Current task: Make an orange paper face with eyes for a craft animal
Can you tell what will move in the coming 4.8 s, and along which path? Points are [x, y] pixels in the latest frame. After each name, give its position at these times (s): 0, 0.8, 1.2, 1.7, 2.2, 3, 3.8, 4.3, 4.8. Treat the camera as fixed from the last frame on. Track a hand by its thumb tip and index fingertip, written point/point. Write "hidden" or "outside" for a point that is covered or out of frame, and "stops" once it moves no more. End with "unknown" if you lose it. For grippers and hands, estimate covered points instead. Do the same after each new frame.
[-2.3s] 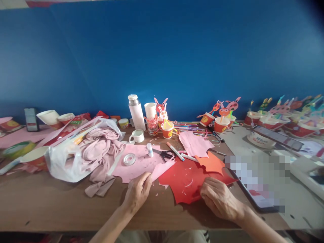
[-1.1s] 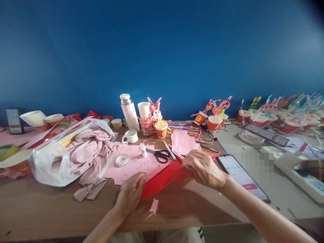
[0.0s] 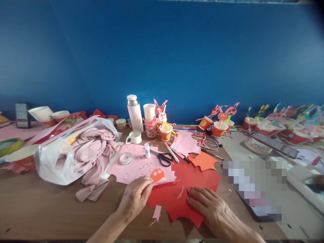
large red paper sheet: [185, 191] [192, 187] stops
small red paper scrap: hidden hidden hidden hidden hidden [182, 155] [190, 156] [189, 154] [193, 150]
left hand: [150, 184]/[153, 186] [153, 189]/[154, 191] [151, 186]/[152, 194] [149, 184]/[150, 194] [149, 183]/[150, 193] [147, 180]/[151, 182] [172, 194]/[175, 196] [186, 216]/[183, 218] [186, 215]/[182, 217]
right hand: [199, 215]/[187, 203] [210, 142]/[206, 144] [202, 137]/[202, 134] [199, 141]/[199, 139] [197, 139]/[196, 137] [185, 149]/[187, 154] [197, 157]/[197, 154] [192, 154]/[193, 151] [195, 149]/[195, 149]

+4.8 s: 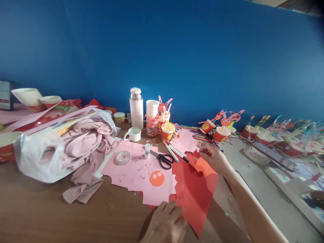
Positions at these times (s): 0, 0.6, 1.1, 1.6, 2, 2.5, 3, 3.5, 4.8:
small red paper scrap: [196, 155] [160, 179] [166, 171] [170, 173] [147, 145] [140, 138] [140, 139] [163, 143] hidden
black-handled scissors: [162, 159] [162, 159] [162, 159] [162, 159] [162, 159] [164, 157] [180, 148] [181, 158] [188, 167]
left hand: [186, 225]/[182, 226] [156, 181]/[158, 187] [163, 171]/[159, 178] [168, 174]/[164, 178] [144, 147]/[143, 154] [139, 143]/[138, 147] [139, 143]/[138, 148] [161, 147]/[159, 154] [181, 176]/[179, 180]
right hand: [198, 153]/[198, 154] [166, 175]/[167, 177] [175, 162]/[168, 167] [173, 168]/[172, 177] [170, 158]/[166, 157] [168, 158]/[167, 158] [180, 153]/[176, 153] [180, 161]/[176, 159] [193, 162]/[191, 161]

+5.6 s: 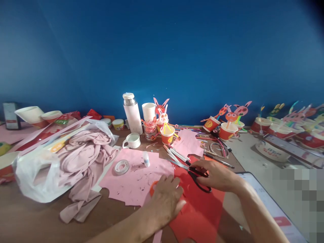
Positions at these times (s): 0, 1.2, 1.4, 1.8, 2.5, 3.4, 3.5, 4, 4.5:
white marker with blue end: [173, 155] [173, 155] [173, 155] [173, 155] [172, 152] [171, 173] [172, 173] [172, 175] [222, 149]
left hand: [183, 202]/[180, 196] [155, 185]/[154, 193] [141, 172]/[133, 184] [145, 162]/[142, 152] [148, 182]/[147, 193] [156, 183]/[157, 189] [157, 182]/[158, 189] [157, 185]/[161, 197] [156, 185]/[150, 197]
right hand: [200, 177]/[190, 170] [205, 171]/[196, 170] [200, 163]/[197, 165] [192, 161]/[190, 165] [180, 157]/[181, 162] [179, 169]/[176, 168] [169, 183]/[164, 175] [160, 181]/[155, 184] [202, 149]/[202, 163]

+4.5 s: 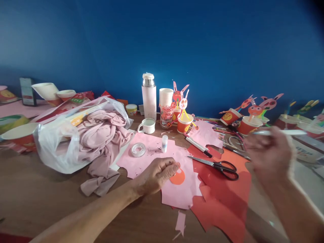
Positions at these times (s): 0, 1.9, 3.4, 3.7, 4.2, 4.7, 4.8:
white marker with blue end: [279, 133] [194, 168] [186, 163] [186, 163] [187, 163] [185, 162] [190, 155]
right hand: [245, 133]/[241, 150] [179, 169]/[180, 174] [177, 168]/[180, 174] [177, 169]/[179, 174] [178, 167]/[180, 174] [177, 166]/[181, 173] [183, 160]/[185, 164]

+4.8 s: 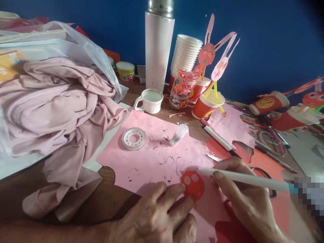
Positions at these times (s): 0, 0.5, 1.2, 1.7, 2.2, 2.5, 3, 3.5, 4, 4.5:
white marker with blue end: [247, 180] outside outside [315, 205] [297, 205] [287, 203] [293, 222] outside [257, 153] [228, 159]
left hand: [196, 229]/[188, 219] [177, 229]/[194, 223] [258, 193]/[235, 173] [250, 201]/[231, 190] [247, 208]/[230, 195] [245, 210]/[229, 190] [253, 230]/[236, 182] [225, 182]/[208, 151] [227, 191]/[215, 184] [230, 197]/[217, 196]
right hand: [212, 169]/[215, 176] [306, 149]/[292, 148] outside/[323, 191] outside/[302, 210] [303, 200]/[282, 209] [287, 198]/[264, 202] [279, 208]/[265, 222] [314, 167]/[288, 166] [260, 155]/[248, 153] [241, 149]/[232, 151]

